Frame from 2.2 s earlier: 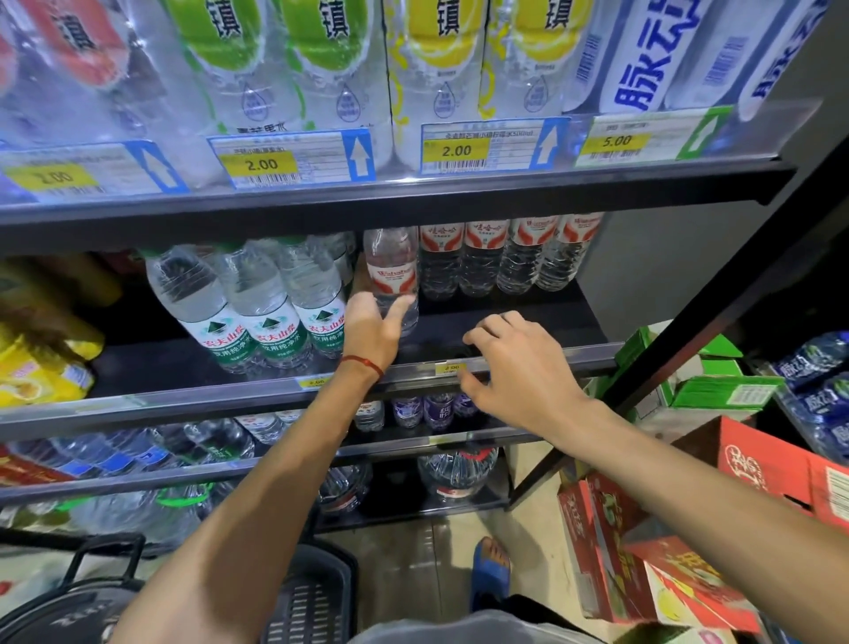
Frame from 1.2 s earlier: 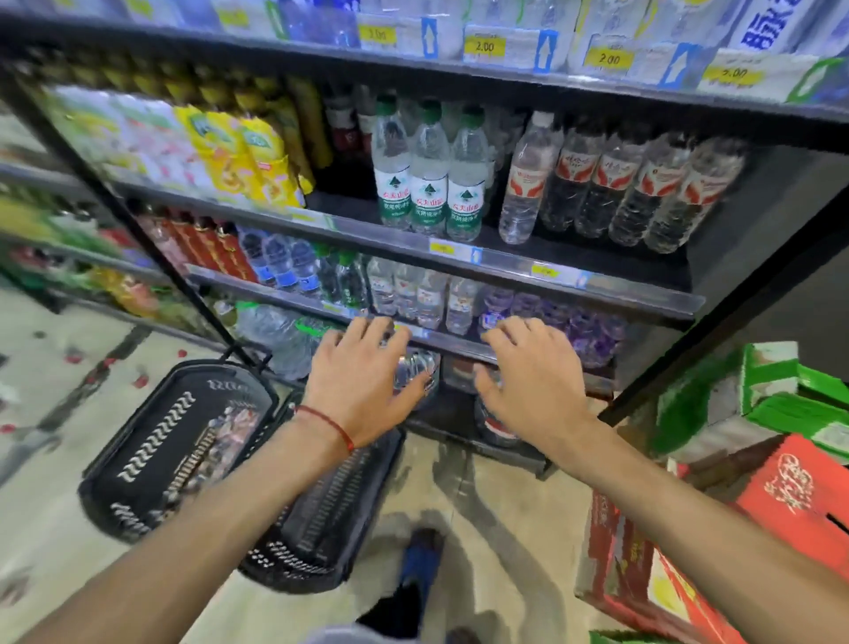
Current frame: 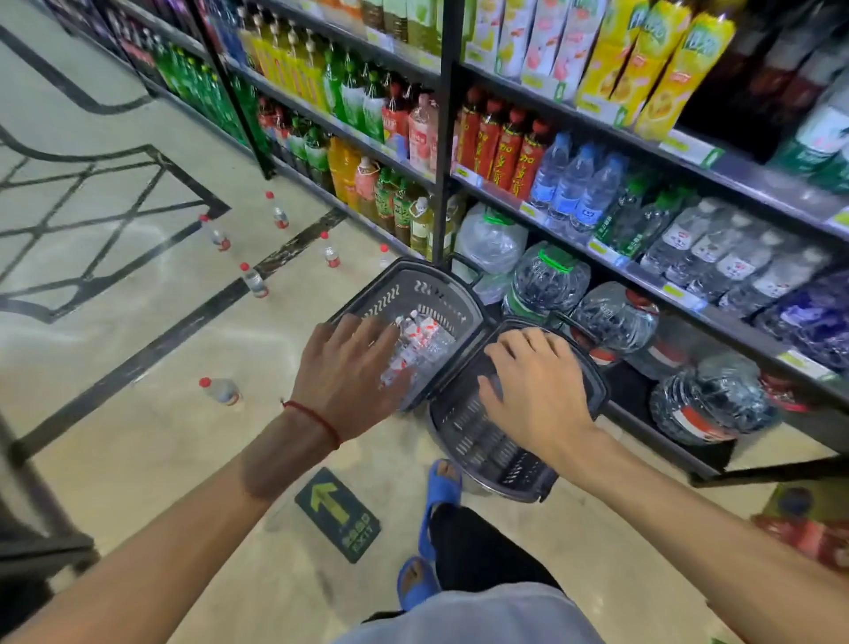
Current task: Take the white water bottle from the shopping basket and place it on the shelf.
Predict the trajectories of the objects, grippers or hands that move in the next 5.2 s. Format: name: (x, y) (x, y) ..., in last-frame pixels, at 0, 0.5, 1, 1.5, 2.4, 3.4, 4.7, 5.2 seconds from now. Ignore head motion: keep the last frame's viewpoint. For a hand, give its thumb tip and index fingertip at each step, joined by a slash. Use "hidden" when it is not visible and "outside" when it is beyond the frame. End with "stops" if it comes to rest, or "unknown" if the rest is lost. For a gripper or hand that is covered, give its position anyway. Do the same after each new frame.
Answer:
clear water bottle with white cap and red-white label: hidden hidden hidden hidden (415, 348) (386, 320) (386, 318) (394, 305)
clear water bottle with white cap and red-white label: hidden hidden hidden hidden hidden hidden (421, 321) (440, 327)
left hand: (405, 368)/(388, 340) (368, 258)/(357, 245) (351, 238)/(349, 236) (376, 291)/(377, 286) (424, 326)/(418, 342) (397, 322)/(391, 320) (396, 322)/(395, 316) (408, 303)/(413, 310)
right hand: (485, 377)/(497, 360) (436, 260)/(448, 252) (410, 241)/(419, 239) (415, 302)/(422, 303) (426, 323)/(432, 325) (421, 332)/(429, 321) (410, 333)/(417, 328) (420, 344)/(433, 331)

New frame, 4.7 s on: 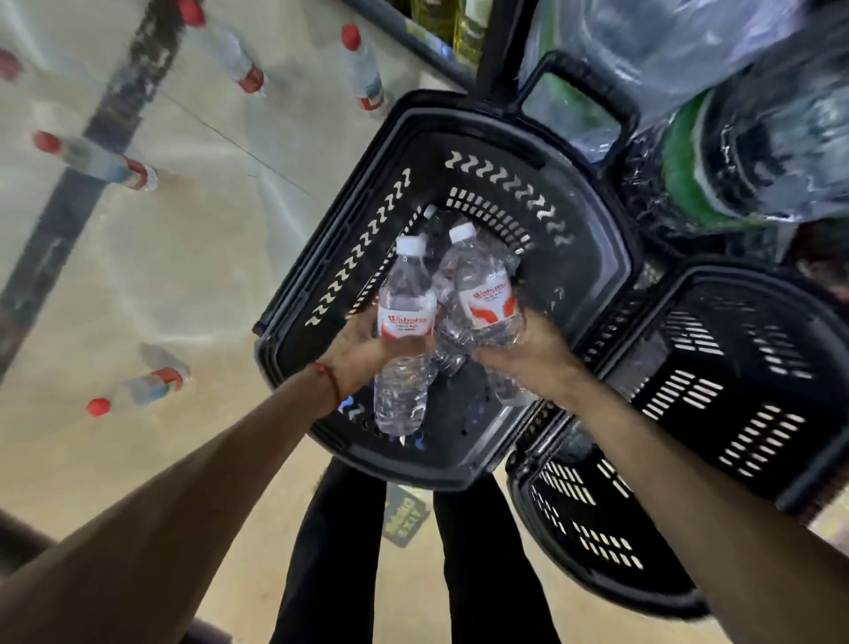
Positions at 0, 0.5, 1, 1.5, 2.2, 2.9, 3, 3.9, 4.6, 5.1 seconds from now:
clear water bottle with white cap and red-white label: (405, 335) outside hidden hidden hidden hidden hidden hidden hidden hidden
clear water bottle with white cap and red-white label: (488, 311) outside hidden hidden hidden hidden hidden hidden hidden hidden
left hand: (433, 350)/(426, 321) outside/(548, 558) unknown
right hand: (468, 356)/(479, 322) outside/(621, 596) unknown

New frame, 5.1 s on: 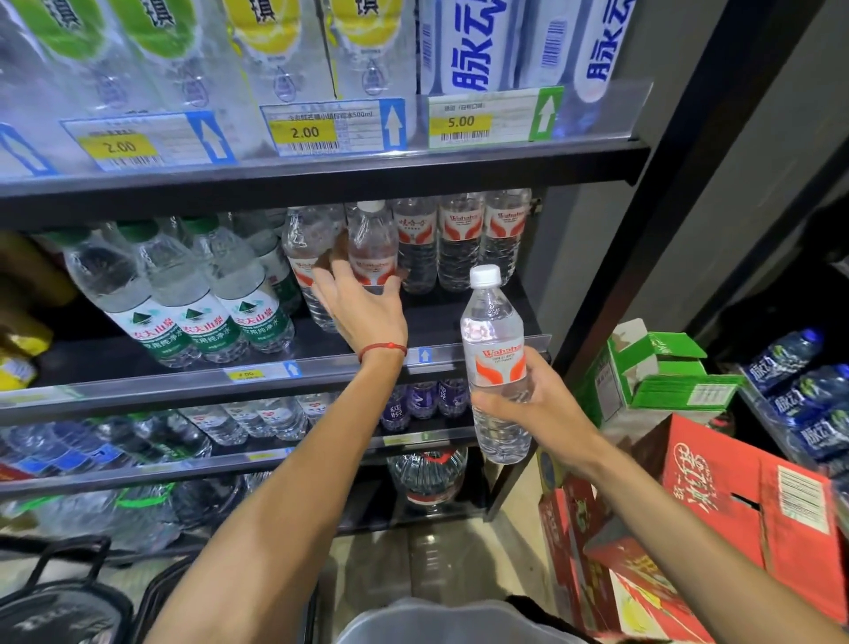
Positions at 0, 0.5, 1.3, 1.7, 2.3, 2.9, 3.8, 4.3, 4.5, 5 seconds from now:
clear water bottle with white cap and red-white label: (373, 252) (365, 255) (361, 265) (361, 265) (361, 265) (361, 265) (361, 265) hidden hidden hidden
clear water bottle with white cap and red-white label: (496, 364) (491, 363) (455, 313) (422, 273) (415, 261) (409, 261) (409, 261) hidden hidden hidden
left hand: (395, 273)/(355, 263) (379, 271)/(330, 277) (379, 375)/(358, 333) (360, 368)/(343, 332) (367, 358)/(349, 330) (344, 370)/(336, 331) outside outside unknown
right hand: (474, 401)/(488, 355) (470, 402)/(482, 352) (427, 366)/(456, 287) (398, 313)/(424, 265) (397, 287)/(428, 290) (423, 324)/(439, 306) outside outside outside outside

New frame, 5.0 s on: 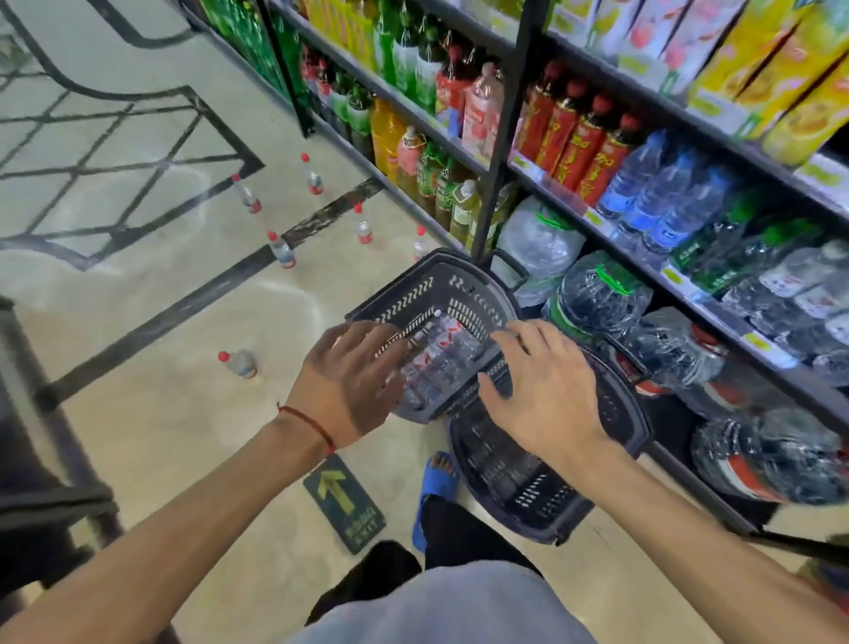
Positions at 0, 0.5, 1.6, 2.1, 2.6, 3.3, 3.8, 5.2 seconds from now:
clear water bottle with white cap and red-white label: (455, 335) (455, 335) (455, 335) (454, 327) (455, 328) (452, 325) (436, 348) (439, 338)
left hand: (390, 368)/(394, 344) (344, 276)/(350, 268) (421, 333)/(417, 327) (425, 346)/(424, 339) (426, 347)/(426, 345) (423, 338)/(425, 329) (405, 347)/(402, 346) (412, 368)/(402, 366)
right hand: (488, 373)/(505, 342) (412, 289)/(428, 276) (449, 332)/(453, 321) (449, 340)/(459, 331) (451, 339)/(461, 334) (452, 335)/(462, 329) (430, 361)/(442, 350) (430, 351)/(447, 336)

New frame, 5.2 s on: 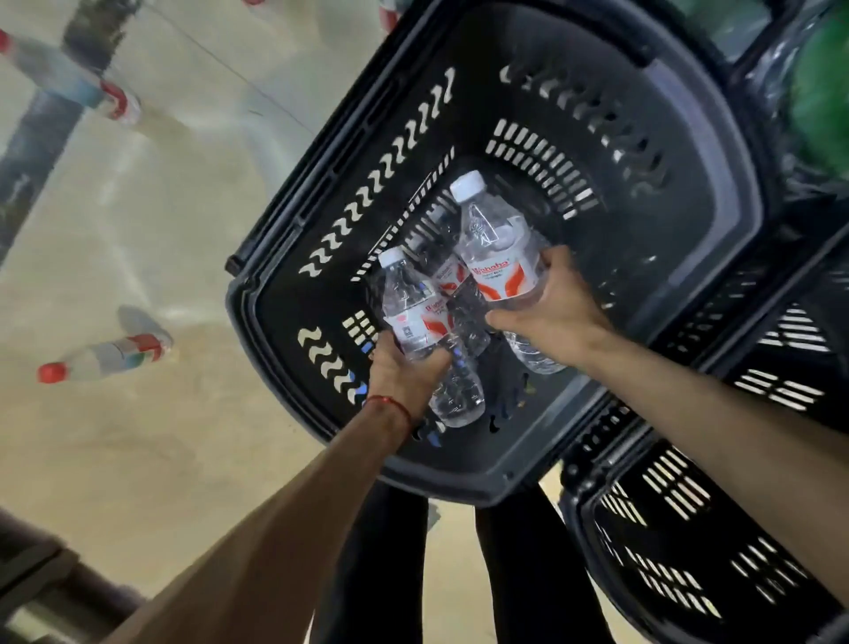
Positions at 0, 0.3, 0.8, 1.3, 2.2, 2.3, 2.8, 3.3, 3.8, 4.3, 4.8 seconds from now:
clear water bottle with white cap and red-white label: (505, 272) (606, 277) hidden hidden hidden hidden hidden hidden hidden hidden hidden
clear water bottle with white cap and red-white label: (428, 336) (442, 339) (521, 563) hidden hidden hidden hidden hidden hidden hidden hidden
left hand: (447, 351)/(421, 337) (463, 369)/(446, 331) outside unknown
right hand: (491, 320)/(527, 260) (523, 335)/(588, 261) outside unknown

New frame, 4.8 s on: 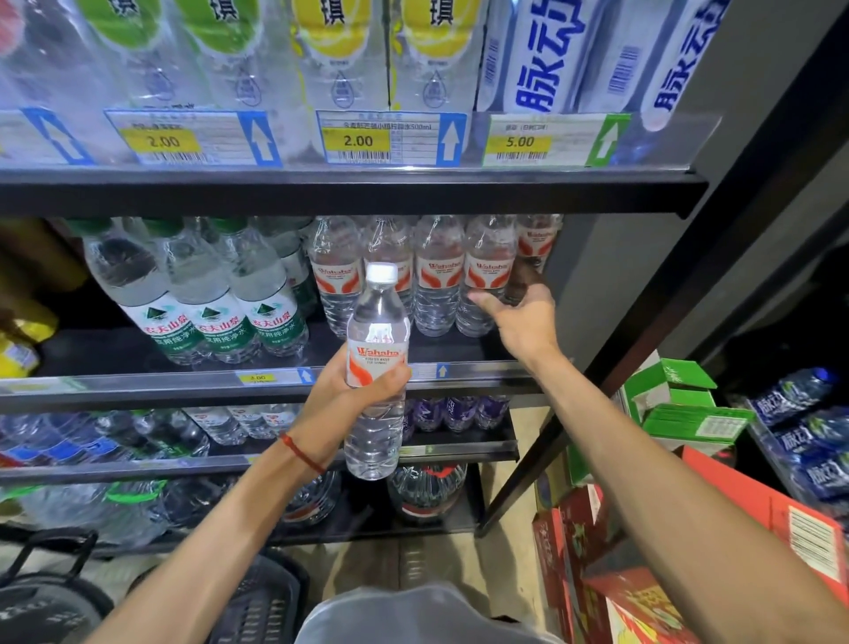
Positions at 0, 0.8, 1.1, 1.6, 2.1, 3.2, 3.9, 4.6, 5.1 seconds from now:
clear water bottle with white cap and red-white label: (487, 275) (529, 276) (529, 276) (529, 276) (529, 276) (529, 276) (529, 276) hidden hidden
clear water bottle with white cap and red-white label: (377, 370) (465, 340) (515, 313) (500, 305) (370, 302) (334, 303) (338, 303) (338, 303) hidden
left hand: (408, 378)/(396, 350) (498, 368)/(478, 313) (547, 361)/(527, 294) (531, 353)/(506, 291) (395, 342)/(356, 283) (355, 328)/(305, 287) (246, 616)/(206, 547) outside unknown
right hand: (472, 297)/(495, 284) (516, 416)/(543, 392) (551, 416)/(578, 395) (555, 412)/(567, 383) (471, 395)/(478, 367) (417, 394)/(424, 365) (390, 529)/(405, 492) outside outside

